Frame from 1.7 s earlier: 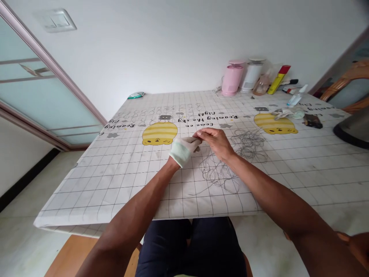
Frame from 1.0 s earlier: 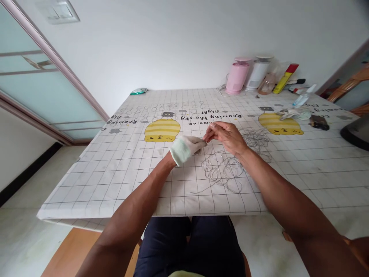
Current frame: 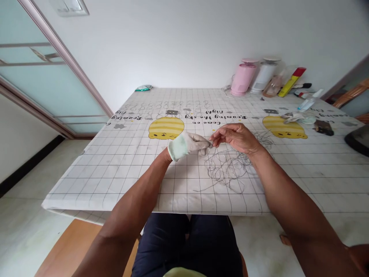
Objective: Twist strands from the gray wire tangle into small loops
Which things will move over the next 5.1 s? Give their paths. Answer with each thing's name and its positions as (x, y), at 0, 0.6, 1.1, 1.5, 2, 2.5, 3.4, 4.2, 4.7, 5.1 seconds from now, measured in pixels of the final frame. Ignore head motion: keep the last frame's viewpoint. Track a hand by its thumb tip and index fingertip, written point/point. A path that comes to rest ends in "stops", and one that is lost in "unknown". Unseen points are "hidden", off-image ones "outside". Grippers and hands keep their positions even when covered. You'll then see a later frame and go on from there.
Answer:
gray wire strand: (210, 142) (205, 132) (211, 121) (205, 125) (207, 130) (211, 125) (199, 125) (204, 128) (207, 132) (205, 133)
left hand: (209, 145)/(210, 150) (201, 123)/(208, 135) (202, 123)/(207, 124) (203, 124)/(207, 125) (203, 124)/(205, 125) (198, 116)/(205, 123) (194, 117)/(193, 122) (200, 131)/(203, 125) (204, 137)/(208, 132) (205, 141)/(210, 138)
right hand: (222, 130)/(215, 137) (215, 127)/(208, 133) (226, 115)/(219, 116) (212, 123)/(206, 125) (220, 120)/(213, 130) (217, 128)/(211, 129) (212, 124)/(204, 125) (206, 129)/(204, 126) (208, 135)/(206, 129) (209, 139)/(203, 133)

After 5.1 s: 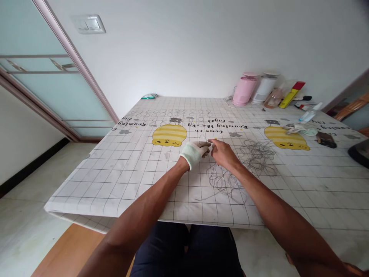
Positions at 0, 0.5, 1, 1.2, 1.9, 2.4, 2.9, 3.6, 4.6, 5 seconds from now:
gray wire strand: (208, 142) (208, 144) (208, 146) (208, 147) (207, 140) (210, 142) (210, 142) (213, 140) (215, 124) (215, 122)
left hand: (208, 149)/(213, 146) (207, 149)/(211, 147) (208, 151)/(212, 152) (207, 152)/(212, 153) (204, 143)/(206, 140) (209, 144)/(209, 146) (211, 144)/(209, 144) (212, 142)/(210, 144) (203, 147)/(205, 153) (204, 147)/(204, 151)
right hand: (212, 147)/(206, 142) (211, 148)/(206, 140) (215, 152)/(204, 147) (216, 153)/(207, 154) (211, 142)/(206, 142) (211, 141)/(213, 144) (211, 140)/(212, 141) (213, 139)/(214, 142) (212, 124)/(214, 126) (213, 123)/(215, 125)

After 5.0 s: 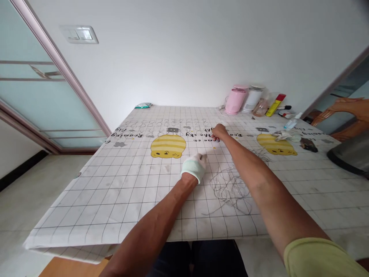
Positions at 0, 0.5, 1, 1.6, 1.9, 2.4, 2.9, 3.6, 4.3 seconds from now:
gray wire strand: hidden hidden (217, 173) (232, 165) (236, 146) (224, 142) (202, 153) (213, 156) (219, 165)
left hand: (205, 157)/(205, 161) (200, 153)/(201, 162) (199, 154)/(201, 161) (199, 154)/(201, 162) (202, 153)/(204, 161) (207, 151)/(208, 148) (198, 144)/(201, 146) (210, 158)/(211, 164) (215, 169)/(212, 174)
right hand: (210, 132)/(212, 134) (231, 162)/(229, 162) (226, 174)/(218, 176) (233, 158)/(230, 162) (238, 142)/(235, 144) (223, 136)/(227, 142) (204, 152)/(205, 156) (220, 143)/(216, 150) (221, 150)/(219, 156)

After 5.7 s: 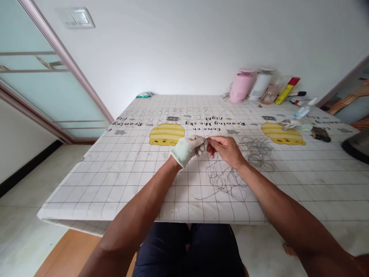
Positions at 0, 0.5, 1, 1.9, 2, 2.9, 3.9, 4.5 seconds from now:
left hand: (207, 139)/(205, 144) (204, 140)/(202, 146) (204, 141)/(198, 147) (200, 141)/(193, 146) (200, 139)/(193, 145) unknown
right hand: (208, 140)/(205, 145) (207, 140)/(205, 146) (216, 134)/(209, 140) (219, 145)/(216, 145) (219, 143)/(215, 143) (212, 133)/(208, 137) (214, 131)/(210, 138) (212, 137)/(210, 131)

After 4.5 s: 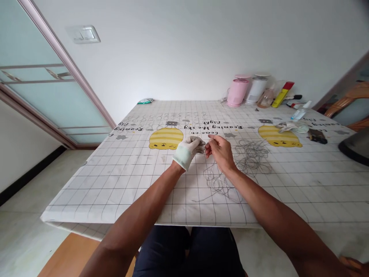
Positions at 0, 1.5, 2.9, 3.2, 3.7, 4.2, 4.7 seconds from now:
left hand: (203, 139)/(200, 142) (206, 142)/(200, 146) (201, 143)/(201, 145) (202, 144)/(202, 146) (205, 146)/(206, 148) stops
right hand: (208, 140)/(206, 135) (207, 144)/(199, 138) (208, 142)/(203, 139) (209, 142)/(203, 141) stops

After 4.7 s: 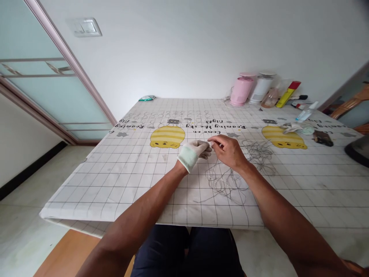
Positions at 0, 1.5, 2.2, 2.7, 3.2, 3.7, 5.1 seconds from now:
gray wire strand: (209, 143) (209, 142) (224, 129) (224, 117) (224, 116) (224, 116) hidden
left hand: (208, 144)/(209, 148) (209, 146)/(210, 146) (205, 143)/(207, 151) (207, 153)/(210, 155) (211, 149)/(208, 160) (203, 142)/(204, 149) (204, 166)/(206, 164)
right hand: (213, 143)/(207, 142) (212, 142)/(210, 145) (223, 129)/(222, 130) (223, 116)/(223, 117) unknown

